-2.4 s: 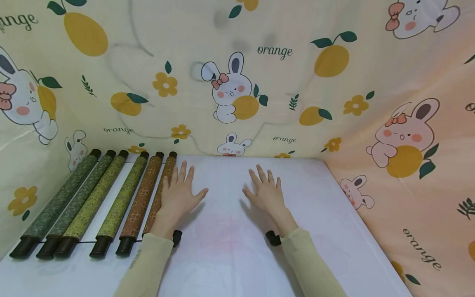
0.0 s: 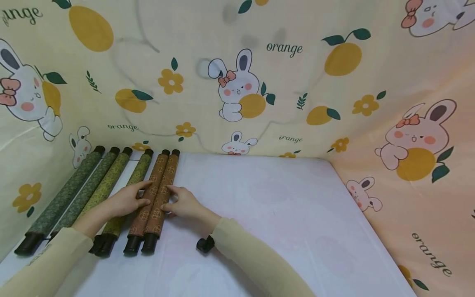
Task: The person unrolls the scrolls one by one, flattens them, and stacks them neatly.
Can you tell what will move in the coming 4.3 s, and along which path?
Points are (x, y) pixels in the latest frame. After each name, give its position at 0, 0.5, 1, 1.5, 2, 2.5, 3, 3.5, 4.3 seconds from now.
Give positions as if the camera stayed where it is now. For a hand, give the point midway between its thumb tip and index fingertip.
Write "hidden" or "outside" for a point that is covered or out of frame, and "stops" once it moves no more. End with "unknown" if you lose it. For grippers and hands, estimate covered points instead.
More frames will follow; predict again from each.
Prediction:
brown patterned scroll: (156, 198) (157, 198) (166, 200) (197, 204) (231, 208) (235, 212) stops
left hand: (157, 191) (159, 191) (168, 195) (198, 197) (232, 202) (237, 208) (235, 209) (231, 210) (227, 208)
right hand: (168, 196) (167, 196) (176, 198) (207, 201) (240, 206) (243, 212) (245, 214) (251, 209) (255, 206)

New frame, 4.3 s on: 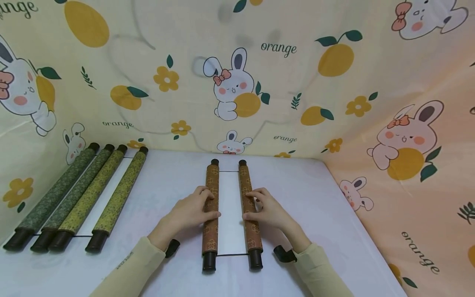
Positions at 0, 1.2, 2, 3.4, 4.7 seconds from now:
left hand: (221, 206) (215, 203) (208, 201) (196, 204) (179, 208)
right hand: (249, 204) (259, 202) (266, 201) (282, 206) (297, 213)

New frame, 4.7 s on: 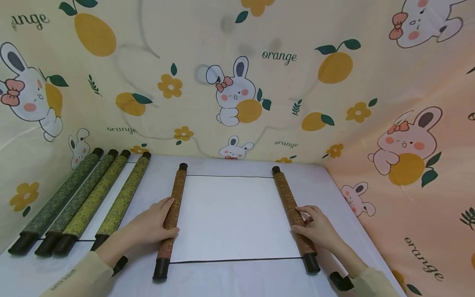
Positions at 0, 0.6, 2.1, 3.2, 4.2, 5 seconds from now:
brown patterned scroll: (233, 215) (234, 215) (236, 216) (232, 197) stops
left hand: (181, 212) (176, 213) (170, 219) (170, 196) (132, 178) (102, 194)
right hand: (299, 218) (305, 223) (321, 228) (311, 209) (240, 186) (131, 199)

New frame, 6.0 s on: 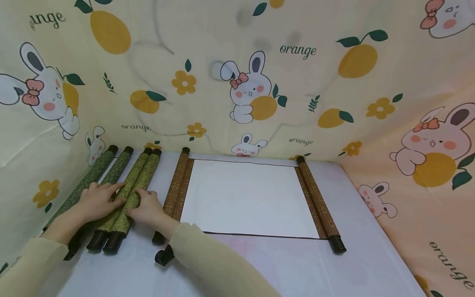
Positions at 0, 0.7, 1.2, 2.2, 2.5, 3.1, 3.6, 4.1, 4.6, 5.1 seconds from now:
yellow-green patterned scroll: (129, 196) (130, 195) (135, 188) (229, 185) (248, 184) stops
left hand: (130, 191) (131, 191) (133, 186) (229, 194) (246, 195) (244, 194) (244, 195) (246, 197) (241, 193) (239, 192)
right hand: (134, 198) (135, 196) (142, 193) (243, 200) (258, 201) (261, 199) (268, 198) (261, 200) (270, 194) (266, 197)

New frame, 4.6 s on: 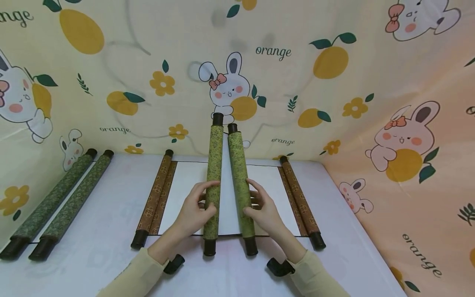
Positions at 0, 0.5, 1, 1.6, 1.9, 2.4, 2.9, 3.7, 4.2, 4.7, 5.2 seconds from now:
left hand: (220, 193) (218, 192) (220, 192) (214, 188) (212, 188) (215, 186) (211, 186) (203, 181) (201, 179) (195, 178) (193, 178)
right hand: (249, 193) (246, 196) (251, 193) (257, 191) (259, 191) (255, 192) (260, 188) (267, 185) (270, 184) (277, 181) (279, 181)

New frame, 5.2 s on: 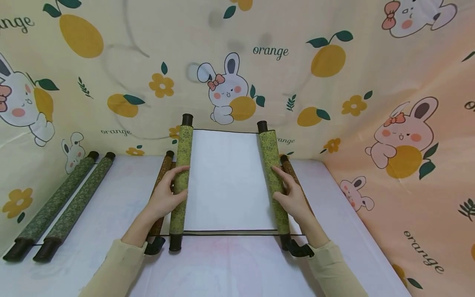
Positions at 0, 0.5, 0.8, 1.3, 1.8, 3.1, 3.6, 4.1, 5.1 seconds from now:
yellow-green patterned scroll: (227, 180) (227, 179) (226, 179) (227, 180) (230, 178) (224, 181) (224, 185) (222, 187) (221, 189)
left hand: (193, 178) (193, 178) (189, 177) (187, 178) (189, 177) (176, 175) (168, 178) (167, 177) (159, 177)
right hand: (278, 179) (275, 180) (276, 180) (281, 179) (282, 177) (289, 177) (295, 176) (294, 177) (301, 180)

